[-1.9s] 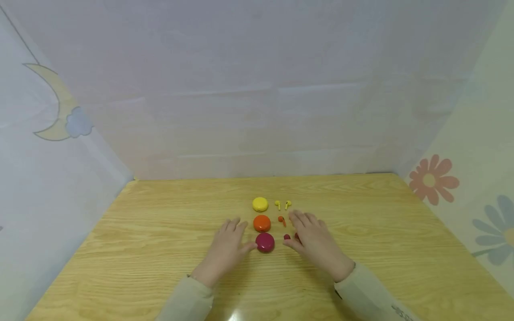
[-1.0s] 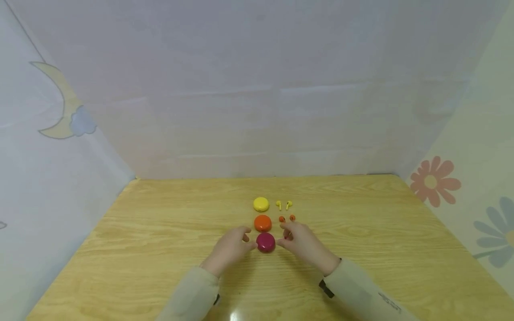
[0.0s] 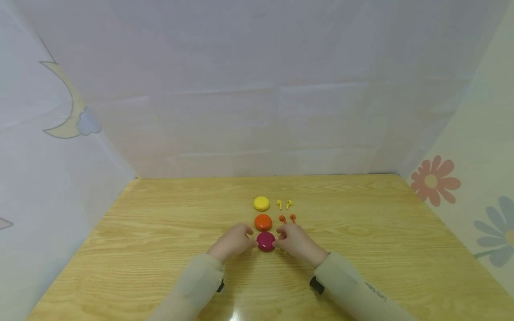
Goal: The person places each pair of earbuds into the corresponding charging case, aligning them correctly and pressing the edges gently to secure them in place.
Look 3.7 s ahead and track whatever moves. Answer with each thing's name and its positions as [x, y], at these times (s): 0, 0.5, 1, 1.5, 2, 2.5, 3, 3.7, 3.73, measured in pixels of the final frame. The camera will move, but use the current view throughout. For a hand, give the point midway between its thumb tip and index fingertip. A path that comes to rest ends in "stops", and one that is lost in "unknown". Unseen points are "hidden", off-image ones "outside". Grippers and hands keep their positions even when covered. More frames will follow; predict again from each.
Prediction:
magenta charging case: [266, 242] [266, 242] [265, 240] [266, 241] [266, 242] [265, 238] [265, 228] [266, 222] [266, 222]
left hand: [260, 241] [261, 241] [263, 246] [268, 249] [268, 248] [269, 245] [270, 233] [269, 223] [269, 223]
right hand: [280, 240] [276, 245] [274, 246] [274, 247] [274, 247] [274, 240] [275, 229] [276, 224] [276, 224]

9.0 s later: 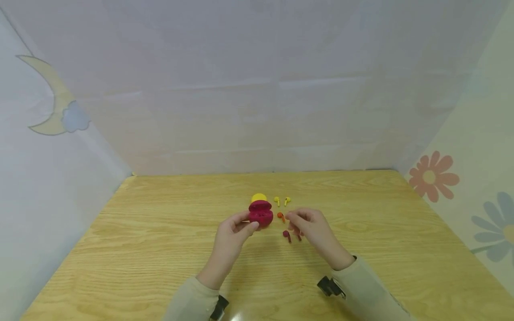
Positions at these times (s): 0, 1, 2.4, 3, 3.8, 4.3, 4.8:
right hand: [292, 220] [294, 233] [296, 242] stops

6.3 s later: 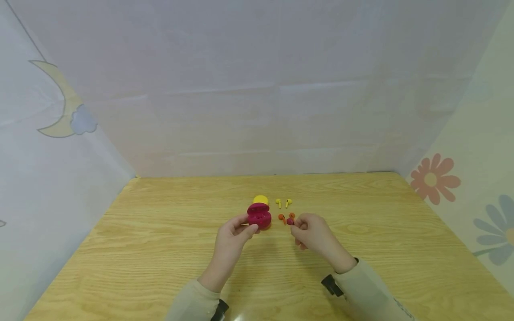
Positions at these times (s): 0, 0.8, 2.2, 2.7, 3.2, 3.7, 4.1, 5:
magenta earbud: [290, 222] [287, 217] [273, 213] [266, 214] [263, 217] [262, 219] [261, 220] hidden
right hand: [298, 232] [294, 227] [278, 223] [272, 222] [270, 226] [270, 226] [269, 224] [271, 228]

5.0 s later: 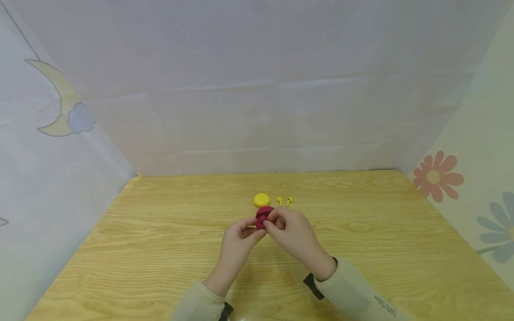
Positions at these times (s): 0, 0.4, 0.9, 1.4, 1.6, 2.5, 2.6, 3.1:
right hand: [271, 226] [272, 225] [277, 220] [285, 218] [289, 220] [300, 223] [301, 225] [304, 233]

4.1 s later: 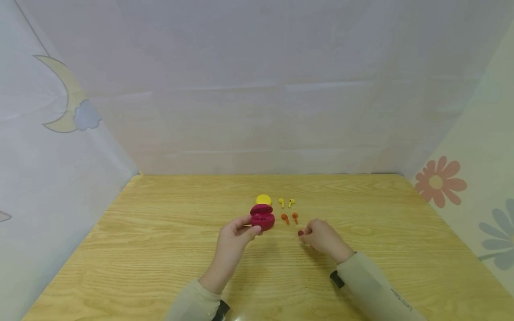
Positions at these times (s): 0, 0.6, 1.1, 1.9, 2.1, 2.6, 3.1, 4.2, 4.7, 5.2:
magenta earbud: [301, 234] [302, 233] [301, 233] [299, 228] [300, 225] [299, 219] [296, 215] [286, 209] [280, 207] [274, 210]
right hand: [310, 242] [309, 241] [308, 241] [309, 239] [307, 236] [304, 229] [300, 225] [289, 221] [282, 220] [276, 221]

